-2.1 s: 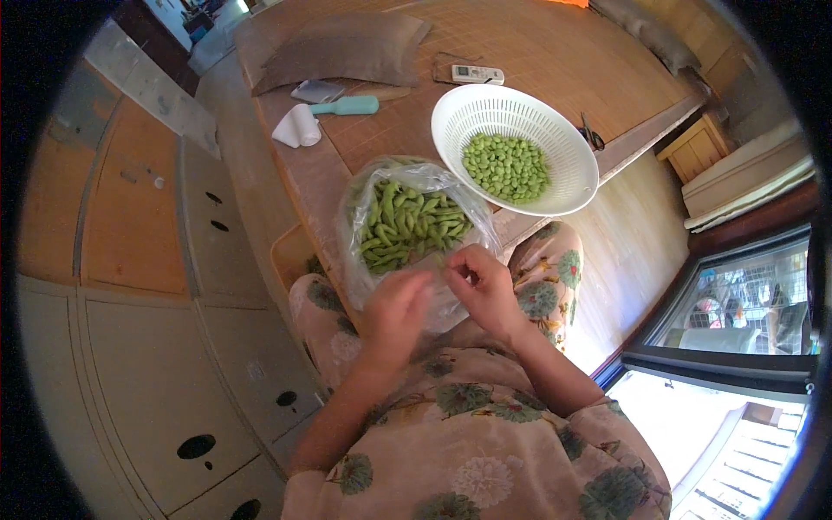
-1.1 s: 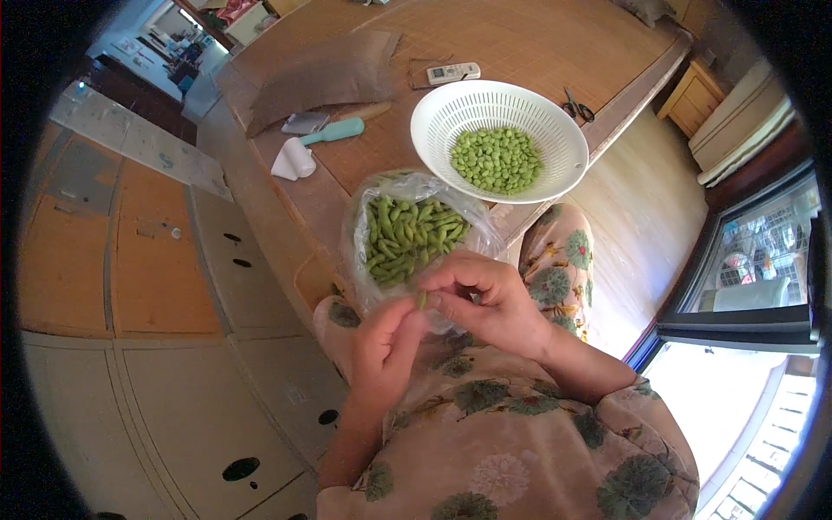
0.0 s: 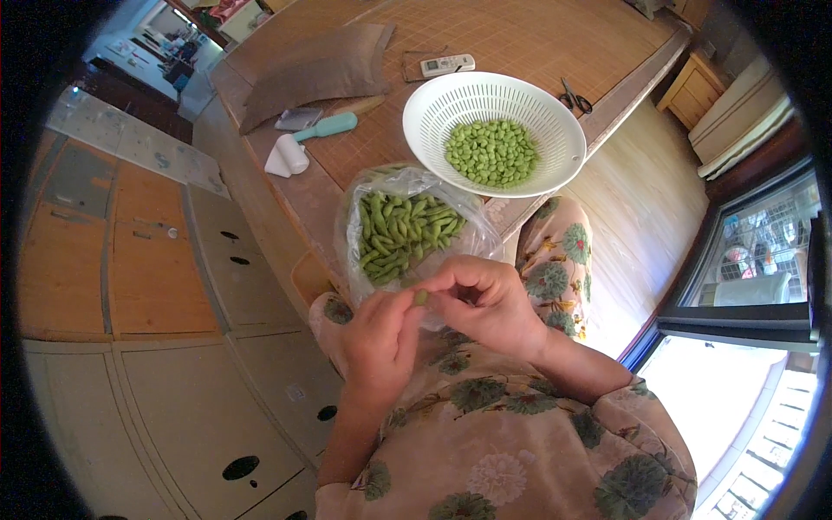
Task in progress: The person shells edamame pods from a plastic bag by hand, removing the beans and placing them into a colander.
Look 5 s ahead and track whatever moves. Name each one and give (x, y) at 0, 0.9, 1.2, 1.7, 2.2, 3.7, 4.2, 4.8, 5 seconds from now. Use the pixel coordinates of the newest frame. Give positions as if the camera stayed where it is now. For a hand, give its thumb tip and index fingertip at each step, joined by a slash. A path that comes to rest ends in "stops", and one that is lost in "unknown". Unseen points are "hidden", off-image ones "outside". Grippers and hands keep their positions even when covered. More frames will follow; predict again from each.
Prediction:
green edamame pod: (420, 298) (418, 302) (423, 302) (417, 296) (414, 295) (417, 289) (306, 294) hidden hidden
left hand: (418, 311)/(413, 297) (408, 306)/(419, 300) (412, 305)/(437, 309) (404, 299)/(417, 309) (399, 297)/(416, 316) (409, 302)/(416, 300) (308, 302)/(312, 299) (321, 292)/(314, 279) (351, 294)/(349, 278)
right hand: (432, 303)/(423, 292) (428, 304)/(422, 297) (437, 297)/(426, 292) (418, 322)/(423, 293) (421, 313)/(421, 289) (480, 217)/(479, 201) (529, 159)/(528, 153) (426, 281)/(424, 273) (422, 284)/(419, 279)

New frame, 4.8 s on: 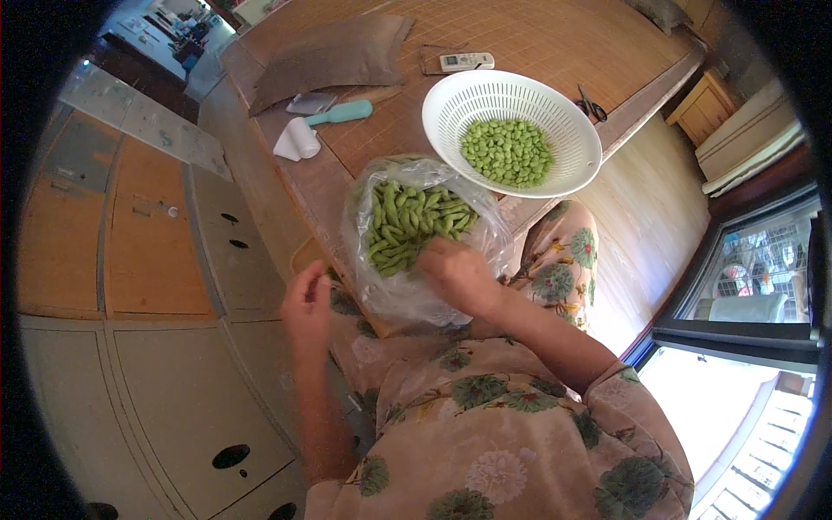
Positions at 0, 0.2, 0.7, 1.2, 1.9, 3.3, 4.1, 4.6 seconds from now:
green edamame pod: hidden hidden hidden (414, 276) (422, 288) (422, 285) (418, 290) (421, 296)
left hand: (326, 280)/(318, 266) (358, 284)/(356, 267) (390, 285)/(392, 267) (419, 294)/(417, 274) (422, 303)/(415, 287) (416, 296)/(424, 288) (413, 294)/(415, 306) (410, 297)/(412, 306)
right hand: (433, 275)/(432, 267) (428, 278)/(425, 272) (432, 276)/(426, 268) (427, 296)/(431, 281) (437, 293)/(428, 283) (438, 290)/(434, 288) (430, 307)/(425, 282) (435, 309)/(426, 287)

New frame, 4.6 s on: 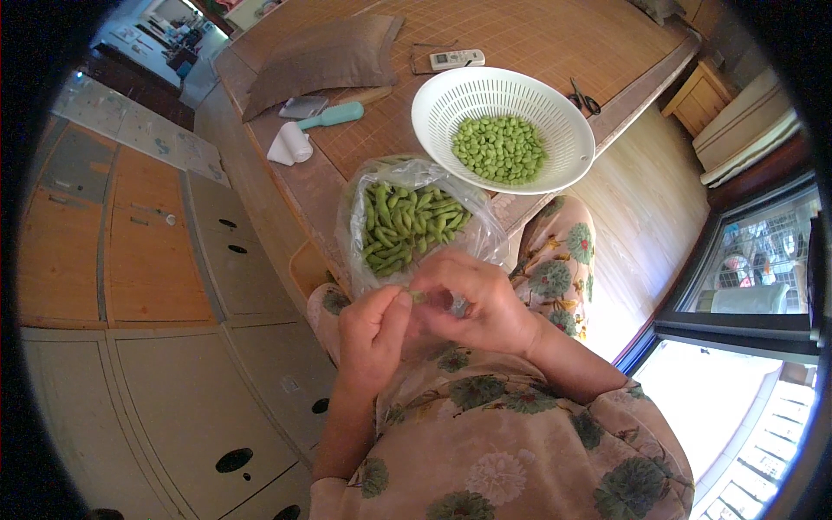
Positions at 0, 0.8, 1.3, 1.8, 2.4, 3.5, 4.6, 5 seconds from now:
green edamame pod: (415, 296) hidden hidden (402, 279) (404, 279) (388, 270) hidden hidden
left hand: (404, 298)/(406, 307) (405, 296)/(408, 304) (404, 291)/(409, 294) (400, 288)/(412, 298) (406, 290)/(413, 295) (385, 279)/(394, 276) (364, 287)/(366, 273) (411, 298)/(419, 283)
right hand: (429, 309)/(418, 288) (424, 307)/(418, 287) (428, 299)/(420, 284) (426, 299)/(421, 286) (427, 302)/(425, 285) (473, 219)/(471, 203) (450, 248)/(442, 226) (461, 237)/(457, 226)

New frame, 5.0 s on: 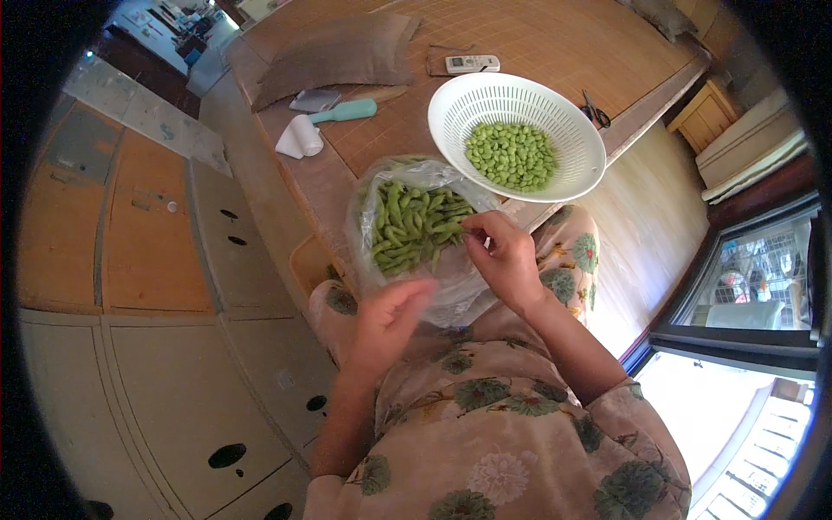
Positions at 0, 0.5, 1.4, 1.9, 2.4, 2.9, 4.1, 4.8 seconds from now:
green edamame pod: (458, 231) (434, 276) (436, 287) (438, 289) (441, 288) (442, 289) (432, 283) (431, 287)
left hand: (420, 298)/(428, 284) (414, 292)/(424, 270) (431, 306)/(424, 289) (436, 304)/(431, 292) (438, 302)/(433, 291) (441, 304)/(435, 292) (421, 282)/(434, 280) (418, 277)/(429, 290)
right hand: (472, 240)/(469, 228) (462, 277)/(457, 263) (446, 295)/(437, 285) (449, 295)/(439, 287) (448, 292)/(441, 287) (453, 290)/(443, 287) (442, 287)/(440, 283) (442, 295)/(438, 284)

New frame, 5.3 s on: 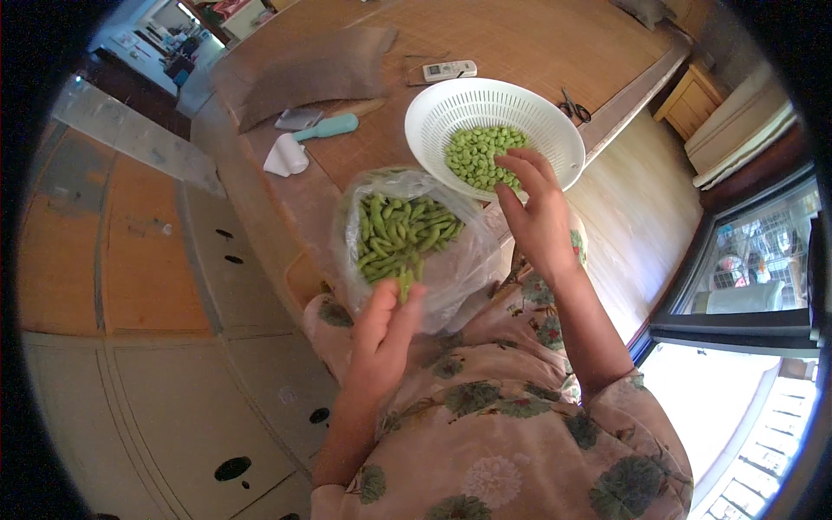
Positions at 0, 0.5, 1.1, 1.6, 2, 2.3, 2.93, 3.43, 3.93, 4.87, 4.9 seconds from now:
green edamame pod: (404, 283) (423, 284) (428, 291) (430, 294) (429, 296) (427, 291) (417, 292) (300, 280) hidden hidden hidden
left hand: (416, 301)/(423, 294) (424, 308)/(422, 291) (423, 312)/(416, 295) (416, 308)/(424, 297) (408, 298)/(428, 311) (404, 291)/(417, 310) (406, 296)/(409, 306) (307, 293)/(315, 295) (287, 307)/(281, 300) (395, 295)/(405, 283) (396, 295)/(405, 283)
right hand: (505, 188)/(504, 163) (429, 292)/(424, 279) (436, 297)/(421, 289) (434, 302)/(421, 292) (439, 305)/(423, 289) (435, 309)/(423, 278) (429, 305)/(433, 293) (527, 167)/(526, 153) (437, 280)/(428, 273) (432, 272)/(435, 266) (433, 273)/(435, 266)

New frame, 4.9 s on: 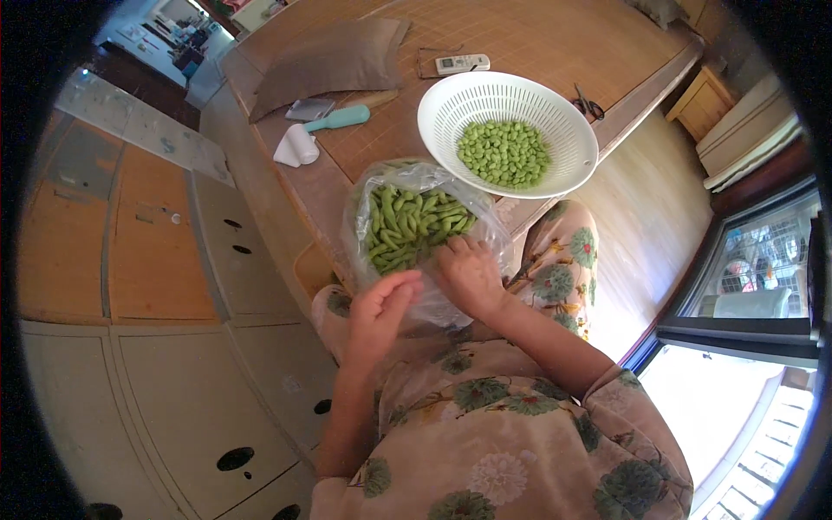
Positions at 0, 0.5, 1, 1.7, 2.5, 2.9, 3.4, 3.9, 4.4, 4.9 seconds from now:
green edamame pod: hidden (408, 268) (419, 282) (419, 284) (418, 286) (411, 279) (416, 284) (417, 282) (389, 271) (285, 280)
left hand: (405, 288)/(415, 276) (415, 279)/(424, 265) (423, 295)/(424, 295) (427, 298)/(424, 290) (411, 290)/(426, 302) (406, 281)/(426, 291) (411, 290)/(426, 289) (408, 285)/(418, 300) (389, 282)/(400, 278) (290, 289)/(288, 280)
right hand: (443, 266)/(446, 260) (433, 288)/(437, 283) (433, 284)/(427, 276) (434, 288)/(435, 281) (431, 288)/(425, 284) (427, 301)/(422, 276) (430, 298)/(425, 277) (426, 298)/(423, 282) (509, 193)/(504, 175) (486, 221)/(475, 207)

